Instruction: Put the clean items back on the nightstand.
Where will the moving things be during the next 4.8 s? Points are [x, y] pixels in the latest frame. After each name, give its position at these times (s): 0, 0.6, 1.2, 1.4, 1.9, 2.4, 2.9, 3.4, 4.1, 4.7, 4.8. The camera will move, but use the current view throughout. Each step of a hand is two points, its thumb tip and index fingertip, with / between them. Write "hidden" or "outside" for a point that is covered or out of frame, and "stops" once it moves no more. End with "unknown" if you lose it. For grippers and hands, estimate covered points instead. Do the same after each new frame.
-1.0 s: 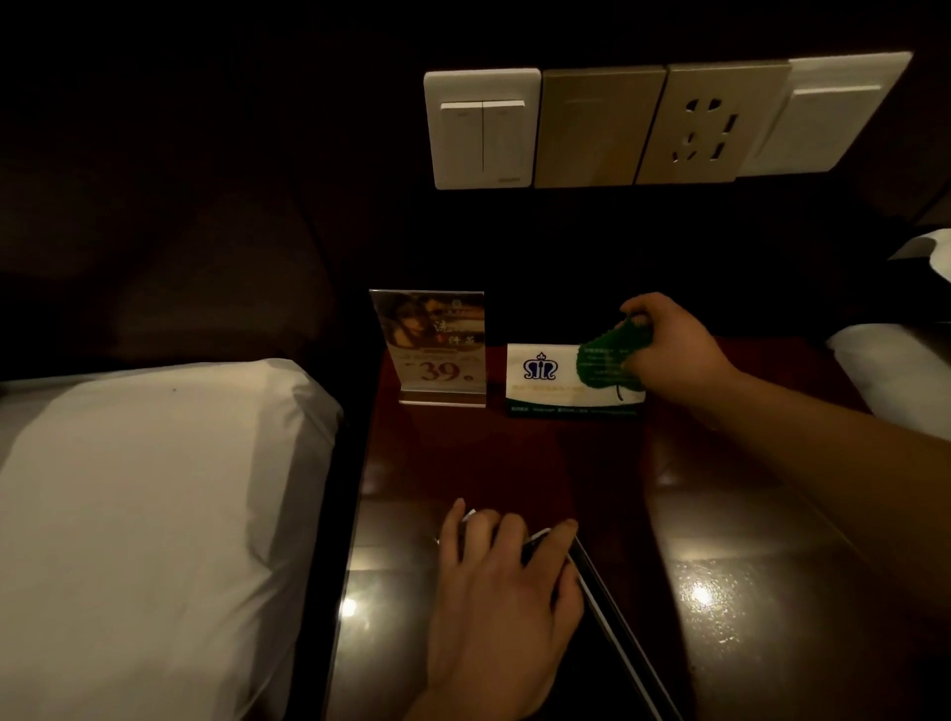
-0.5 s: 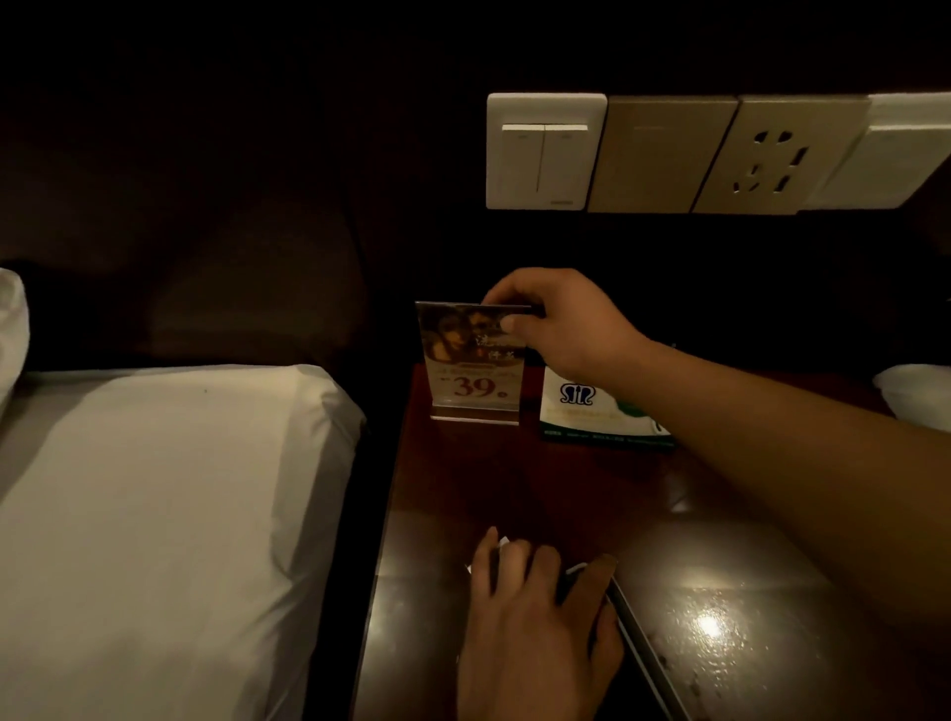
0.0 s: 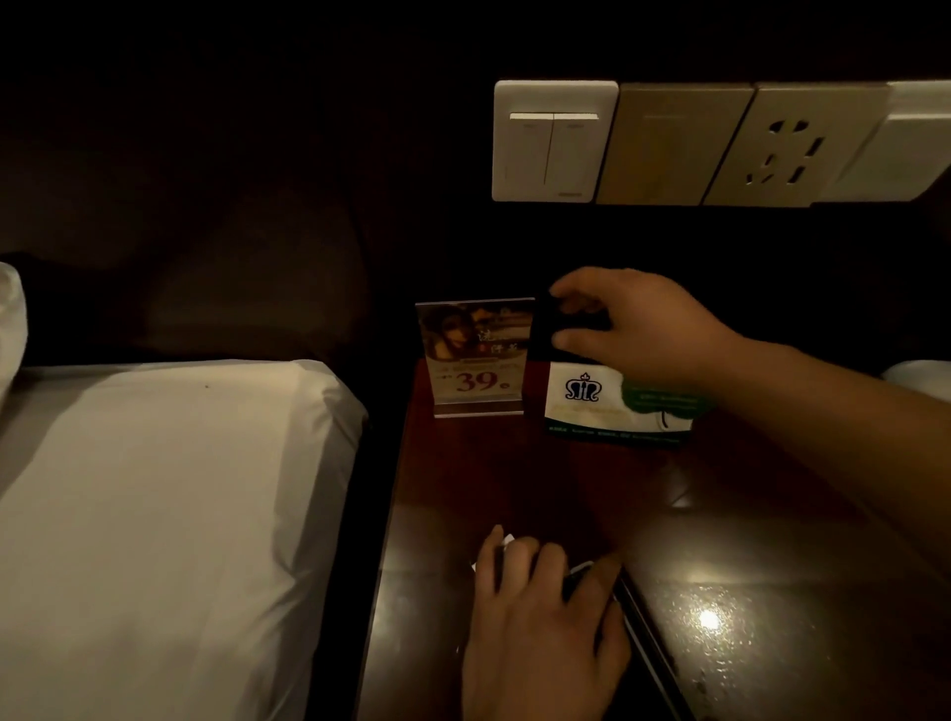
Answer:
black leather folder with crown logo: [632, 687] [625, 695] [624, 697] [624, 704] [620, 715] outside outside outside outside outside outside
white remote control: hidden hidden hidden hidden hidden hidden hidden [535, 581] outside [556, 670] [565, 678]
left hand: [611, 624]/[613, 566] [609, 614]/[612, 560] [608, 612]/[610, 559] [610, 612]/[612, 562] [609, 605]/[610, 558] [610, 607]/[607, 558] [609, 605]/[605, 547] outside/[525, 714] outside/[494, 651] outside/[477, 669] outside/[486, 686]
right hand: [552, 336]/[550, 278] [629, 370]/[610, 345] [559, 325]/[566, 267] [505, 315]/[516, 256] [504, 324]/[505, 317] [538, 327]/[549, 279] [674, 622]/[667, 605] outside [631, 710]/[615, 671] [556, 577]/[553, 516] [571, 579]/[564, 528]

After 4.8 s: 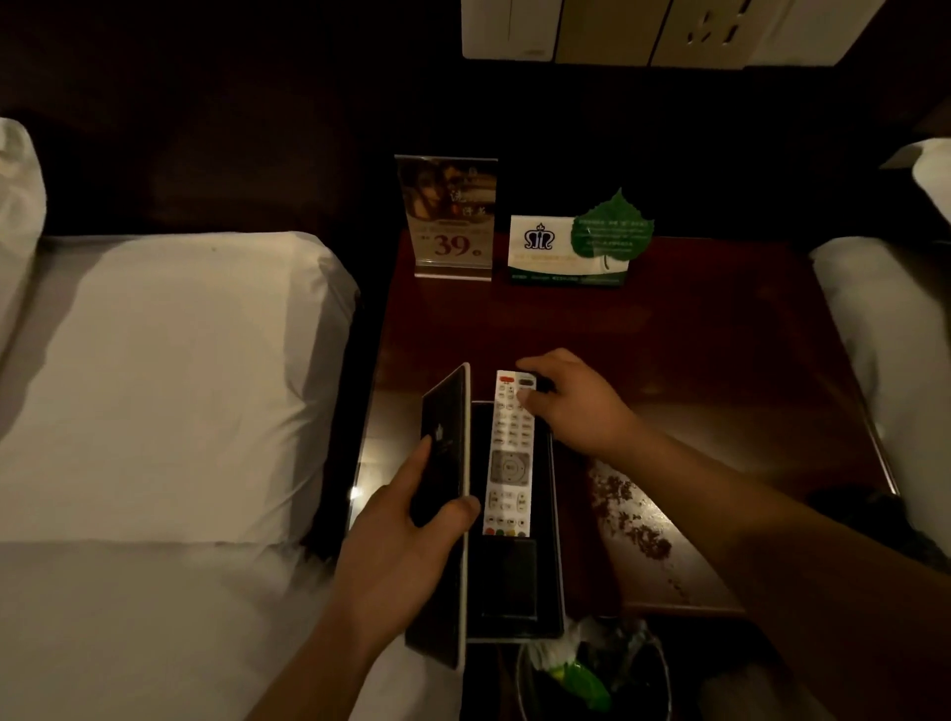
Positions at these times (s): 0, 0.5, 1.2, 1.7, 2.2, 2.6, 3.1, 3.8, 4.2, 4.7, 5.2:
black leather folder with crown logo: [467, 520] [479, 523] [495, 522] [486, 520] [468, 495] [460, 489] [441, 473] stops
white remote control: [511, 453] [509, 468] [507, 389] [507, 389] [483, 371] [479, 367] [460, 350] [453, 351] [442, 350] stops
left hand: [471, 495]/[445, 418] [496, 502]/[440, 423] [483, 523]/[435, 479] [477, 527]/[474, 491] [466, 488]/[451, 443] [461, 503]/[431, 450] [441, 516]/[393, 437] [430, 456]/[409, 399] [428, 460]/[413, 403] [423, 465]/[409, 405] [429, 504]/[391, 426]
right hand: [519, 385]/[519, 356] [503, 400]/[507, 367] [558, 486]/[548, 466] [531, 492]/[531, 477] [496, 465]/[498, 453] [493, 481]/[509, 431] [478, 465]/[489, 420] [465, 341]/[493, 325] [460, 344]/[479, 329] [473, 359]/[495, 336] [442, 508]/[504, 469]

